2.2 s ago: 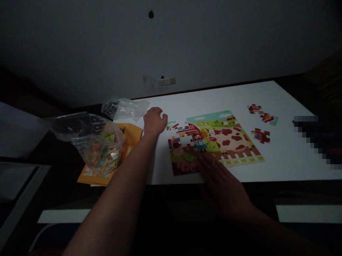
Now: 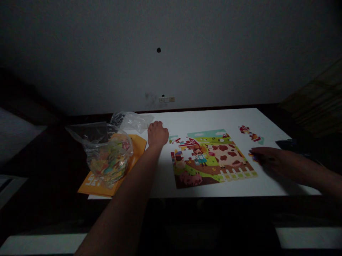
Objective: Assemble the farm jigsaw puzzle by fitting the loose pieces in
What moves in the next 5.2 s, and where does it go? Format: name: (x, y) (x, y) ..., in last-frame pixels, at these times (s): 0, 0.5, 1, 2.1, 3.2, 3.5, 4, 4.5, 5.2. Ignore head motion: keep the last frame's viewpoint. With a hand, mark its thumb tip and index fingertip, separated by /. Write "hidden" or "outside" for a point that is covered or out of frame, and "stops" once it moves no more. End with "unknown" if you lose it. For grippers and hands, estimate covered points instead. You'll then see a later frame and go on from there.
red, blue and yellow puzzle piece: (254, 155) (236, 146) (215, 136) (184, 130) (174, 143) (180, 140) (183, 149) stops

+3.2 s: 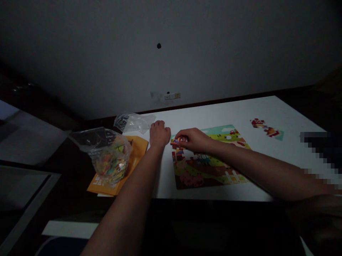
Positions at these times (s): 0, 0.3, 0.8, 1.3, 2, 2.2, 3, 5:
red, blue and yellow puzzle piece: (176, 143) (181, 139) (184, 149) (185, 149) (185, 148) (185, 148) (183, 153) (185, 151)
right hand: (175, 144)/(175, 142) (180, 144)/(174, 139) (188, 152)/(182, 149) (190, 152)/(185, 150) (192, 150)/(188, 146) (192, 149)/(187, 146) (188, 156)/(185, 160) (217, 137)/(208, 131)

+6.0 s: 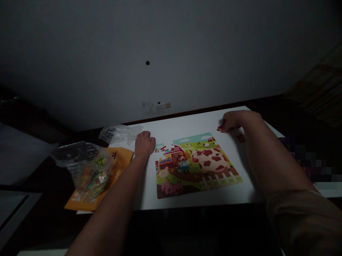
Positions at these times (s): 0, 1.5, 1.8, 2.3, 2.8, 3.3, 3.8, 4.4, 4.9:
red and white puzzle piece: (222, 128) (166, 144) (166, 146) (165, 145) (169, 145) (174, 148) (175, 147) (175, 146) (175, 150)
left hand: (151, 137)/(150, 134) (151, 139)/(151, 136) (152, 139)/(153, 136) (154, 140)/(157, 137) (165, 150)/(166, 142) (160, 157)/(160, 153) (158, 156)/(159, 154) (161, 155)/(158, 156) (162, 161)/(160, 154)
right hand: (220, 130)/(226, 126) (165, 142)/(167, 142) (166, 144)/(168, 143) (165, 143)/(166, 140) (164, 141)/(166, 140) (168, 140)/(169, 142) (169, 138)/(170, 141) (169, 139)/(170, 141) (169, 144)/(167, 144)

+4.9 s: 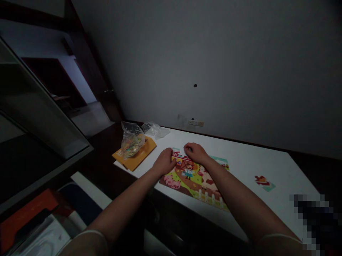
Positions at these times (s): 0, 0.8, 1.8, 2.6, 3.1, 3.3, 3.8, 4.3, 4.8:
red and white puzzle piece: (188, 156) (182, 156) (182, 157) (184, 157) (180, 155) (180, 155) hidden hidden hidden
right hand: (185, 150)/(183, 150) (182, 156)/(179, 156) (184, 156)/(182, 158) (186, 152)/(187, 153) unknown

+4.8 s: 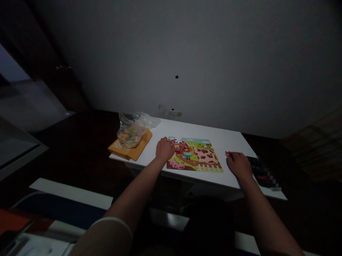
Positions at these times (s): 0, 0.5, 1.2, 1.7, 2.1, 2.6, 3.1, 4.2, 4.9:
red, orange and teal puzzle piece: (228, 154) (228, 155) (229, 154) (196, 143) (181, 139) (177, 138) (176, 139) hidden hidden
left hand: (173, 145)/(172, 142) (175, 146)/(174, 141) (179, 148)/(177, 140) (179, 149)/(177, 140) (178, 149)/(173, 138) (178, 148)/(172, 138) (178, 149)/(173, 137) (178, 145)/(175, 137) (187, 143)/(179, 134)
right hand: (229, 157)/(229, 153) (228, 156)/(229, 153) (225, 154)/(226, 148) (195, 145)/(193, 138) (181, 138)/(178, 138) (178, 139)/(174, 139) (178, 140)/(174, 140) (178, 146)/(176, 138) (208, 150)/(209, 143)

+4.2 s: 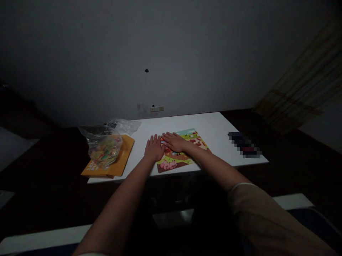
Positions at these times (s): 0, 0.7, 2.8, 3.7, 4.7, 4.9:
farm jigsaw puzzle: (181, 150) (181, 150) (181, 150) (181, 150) (197, 147) (197, 146)
empty clear plastic bag: (125, 127) (125, 127) (124, 127) (157, 140) (152, 134) (151, 135)
left hand: (164, 144)/(160, 136) (172, 138)/(163, 132) (150, 120)/(147, 116) (149, 155)/(147, 145) (160, 150)/(154, 134) (186, 174)/(189, 160)
right hand: (164, 144)/(161, 137) (194, 139)/(194, 131) (194, 136)/(194, 130) (173, 151)/(167, 144) (196, 167)/(192, 155) (195, 170)/(192, 155)

